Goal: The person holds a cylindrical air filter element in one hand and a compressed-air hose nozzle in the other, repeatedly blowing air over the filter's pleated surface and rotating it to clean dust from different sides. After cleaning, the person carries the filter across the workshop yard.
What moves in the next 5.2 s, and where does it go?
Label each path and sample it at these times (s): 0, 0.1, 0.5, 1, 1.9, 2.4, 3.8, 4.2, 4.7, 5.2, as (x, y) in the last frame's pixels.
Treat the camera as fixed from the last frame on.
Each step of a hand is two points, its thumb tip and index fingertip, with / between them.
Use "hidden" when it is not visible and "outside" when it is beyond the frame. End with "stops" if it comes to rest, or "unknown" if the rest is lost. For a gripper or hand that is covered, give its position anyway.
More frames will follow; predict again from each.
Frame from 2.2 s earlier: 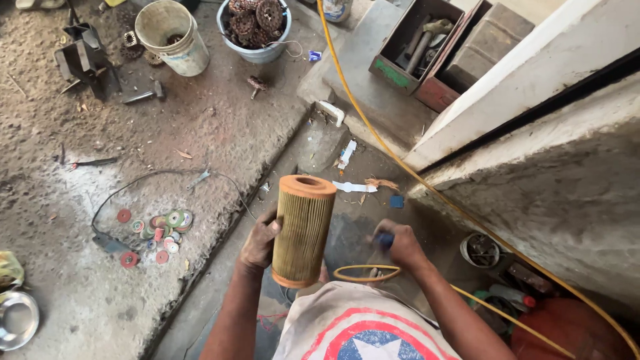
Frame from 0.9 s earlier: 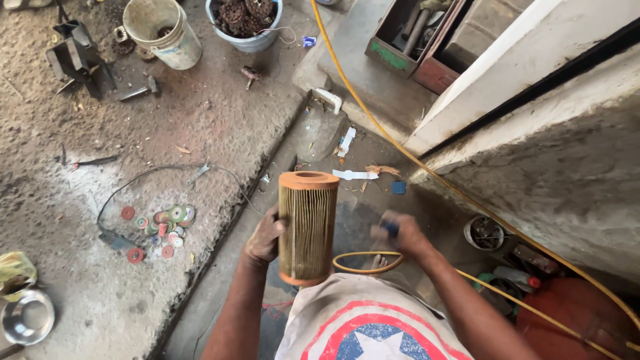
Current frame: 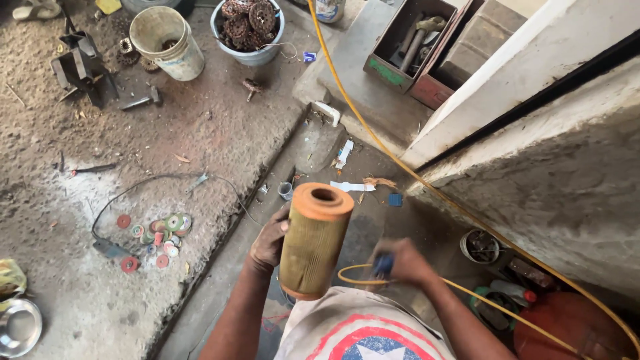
cylindrical pleated air filter with orange ends: (315, 241) (310, 242) (304, 240) (296, 240) (297, 238) (316, 242) (389, 258) (379, 245) (370, 221) (349, 220)
blue air blow gun with metal nozzle: (383, 264) (389, 252) (377, 266) (375, 261) (374, 283) (391, 255) (456, 305) (457, 296) (418, 265) (393, 255)
short yellow air hose: (355, 280) (363, 286) (351, 282) (350, 280) (345, 275) (358, 274) (462, 261) (459, 252) (436, 238) (414, 233)
left hand: (282, 227)/(309, 209) (278, 226)/(304, 207) (271, 228)/(300, 212) (262, 233)/(298, 206) (259, 222)/(299, 207) (302, 230)/(312, 200) (364, 238)/(359, 236) (350, 219)/(349, 220) (343, 200)/(339, 199) (330, 212)/(323, 193)
right hand: (380, 272)/(379, 260) (373, 260)/(379, 256) (373, 279)/(372, 260) (368, 280)/(371, 257) (376, 278)/(376, 273) (376, 267)/(391, 258) (457, 316)/(467, 312) (456, 306)/(465, 303) (417, 276)/(427, 274) (389, 264)/(393, 257)

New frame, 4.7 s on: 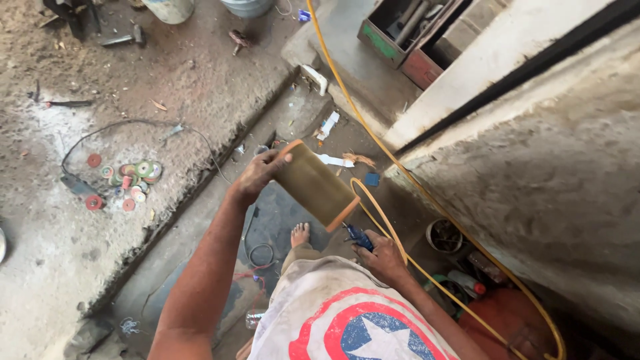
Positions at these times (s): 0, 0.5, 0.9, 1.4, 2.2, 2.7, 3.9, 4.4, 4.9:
cylindrical pleated air filter with orange ends: (316, 186) (295, 182) (278, 175) (265, 163) (270, 163) (265, 163) (258, 158) (279, 167) (264, 159)
blue air blow gun with metal nozzle: (358, 237) (334, 223) (325, 228) (326, 224) (330, 224) (328, 225) (325, 222) (317, 213) (322, 222)
short yellow air hose: (380, 213) (359, 204) (355, 206) (361, 194) (365, 195) (362, 195) (354, 203) stops
left hand: (288, 160)/(290, 160) (273, 171)/(275, 153) (257, 159)/(258, 145) (238, 144)/(240, 134) (237, 132)/(241, 136) (232, 133)/(238, 135) (229, 136)/(238, 132) (246, 143)/(258, 138) (224, 125)/(240, 129)
right hand: (353, 246)/(366, 247) (327, 231)/(334, 226) (320, 238)/(329, 236) (322, 233)/(332, 230) (327, 233)/(335, 231) (324, 233)/(332, 230) (323, 233)/(327, 225) (317, 222)/(324, 219) (324, 233)/(326, 229)

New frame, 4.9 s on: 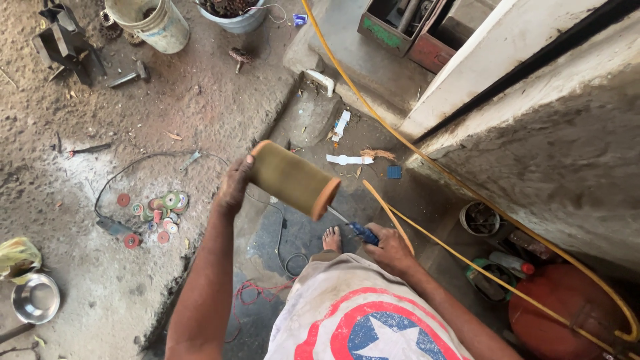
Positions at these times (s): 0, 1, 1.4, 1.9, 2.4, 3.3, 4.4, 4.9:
cylindrical pleated air filter with orange ends: (294, 180) (303, 191) (303, 195) (284, 182) (287, 184) (348, 222) (433, 244) (417, 239)
blue air blow gun with metal nozzle: (362, 233) (351, 228) (354, 235) (360, 239) (354, 238) (392, 259) hidden hidden
left hand: (251, 155)/(264, 153) (267, 174)/(275, 168) (275, 189)/(274, 173) (250, 162)/(258, 158) (255, 167)/(258, 156) (326, 206)/(335, 203) (424, 246)/(413, 224) (413, 244)/(394, 220)
right hand: (366, 244)/(367, 239) (352, 238)/(357, 234) (355, 244)/(360, 240) (363, 248)/(367, 244) (358, 248)/(362, 244) (392, 273)/(392, 256) outside/(616, 338) (614, 288)/(606, 288)

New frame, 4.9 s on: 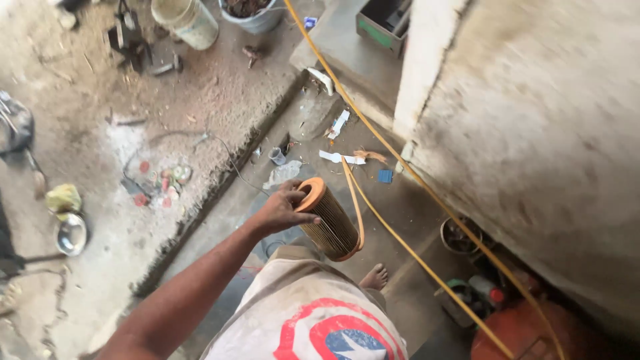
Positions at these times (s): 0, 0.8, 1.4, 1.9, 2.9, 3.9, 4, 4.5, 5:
cylindrical pleated air filter with orange ends: (328, 220) (144, 70) outside outside outside outside outside outside outside
short yellow air hose: (356, 200) (311, 116) outside hidden hidden hidden hidden hidden hidden
left hand: (317, 222)/(312, 200) (139, 81)/(135, 82) outside outside outside outside outside outside outside
right hand: (564, 324)/(562, 326) (303, 96)/(317, 96) (78, 5)/(86, 4) outside outside outside outside outside outside

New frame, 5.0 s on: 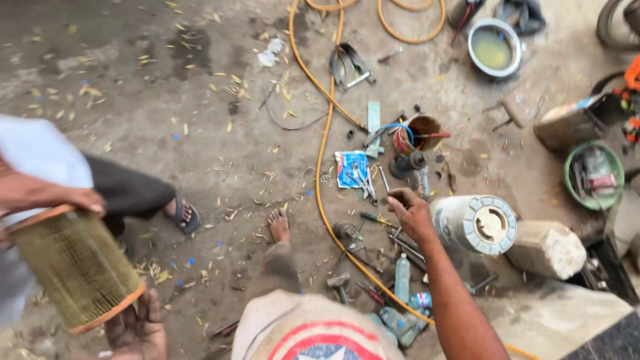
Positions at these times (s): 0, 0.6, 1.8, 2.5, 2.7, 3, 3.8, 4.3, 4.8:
long orange-yellow air hose with brass coupler: (328, 110) (328, 110) (328, 110) (328, 110) (331, 26) (313, 54) outside outside outside
blue tyre pressure gauge with short blue hose: (400, 131) (400, 131) (400, 131) (400, 131) (410, 147) (414, 137) outside outside outside
left hand: (112, 334)/(117, 301) (237, 108)/(230, 120) outside (331, 58)/(326, 57) (366, 108)/(369, 108) (364, 118)/(363, 119) outside outside outside
right hand: (387, 203)/(389, 198) (380, 150)/(386, 153) (332, 98)/(329, 104) (378, 139)/(378, 149) (378, 147)/(375, 153) (384, 141)/(380, 148) (349, 31)/(336, 23) outside outside

